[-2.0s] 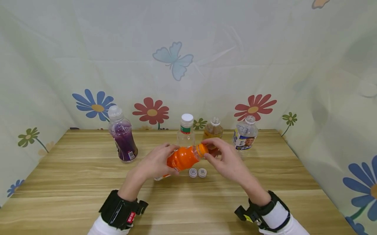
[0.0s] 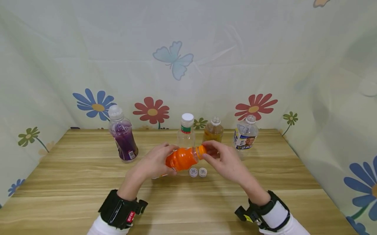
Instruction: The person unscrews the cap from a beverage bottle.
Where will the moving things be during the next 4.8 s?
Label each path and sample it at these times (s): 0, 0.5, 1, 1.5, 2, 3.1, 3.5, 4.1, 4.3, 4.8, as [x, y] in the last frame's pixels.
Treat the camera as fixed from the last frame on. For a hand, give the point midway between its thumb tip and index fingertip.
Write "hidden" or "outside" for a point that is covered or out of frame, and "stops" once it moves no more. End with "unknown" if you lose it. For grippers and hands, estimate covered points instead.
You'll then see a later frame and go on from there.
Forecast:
orange-labeled bottle: [178, 161] [178, 161] [178, 162] [178, 162] [178, 162] [175, 160] [172, 155] [167, 147] [164, 143] [159, 141]
orange bottle cap: [201, 152] [202, 152] [203, 152] [202, 151] [202, 152] [206, 149] [210, 151] [212, 158] [212, 162] [214, 169]
left hand: [181, 160] [181, 160] [182, 160] [182, 161] [182, 161] [180, 158] [177, 154] [172, 145] [169, 143] [163, 140]
right hand: [204, 150] [204, 151] [205, 151] [205, 148] [205, 149] [208, 148] [211, 149] [212, 157] [212, 161] [214, 167]

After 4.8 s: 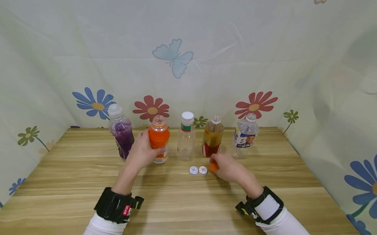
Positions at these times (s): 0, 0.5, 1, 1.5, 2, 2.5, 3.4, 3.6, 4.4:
left hand: [163, 139] [161, 139] [159, 137] [153, 134] [147, 124] [124, 115] [124, 123] [124, 123] [127, 125]

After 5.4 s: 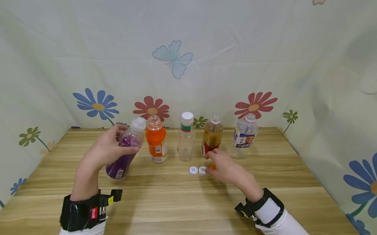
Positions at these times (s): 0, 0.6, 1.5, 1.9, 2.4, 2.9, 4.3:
purple-labeled bottle: [125, 152] [131, 158] [155, 161] [167, 158] [178, 160] stops
translucent white bottle cap: [138, 124] [150, 132] [178, 145] [189, 147] [199, 151] [202, 149] [208, 151]
left hand: [139, 137] [149, 143] [170, 153] [180, 154] [188, 157] [188, 156] [186, 161]
right hand: [209, 164] [206, 162] [201, 154] [199, 147] [198, 148] [200, 148] [207, 151]

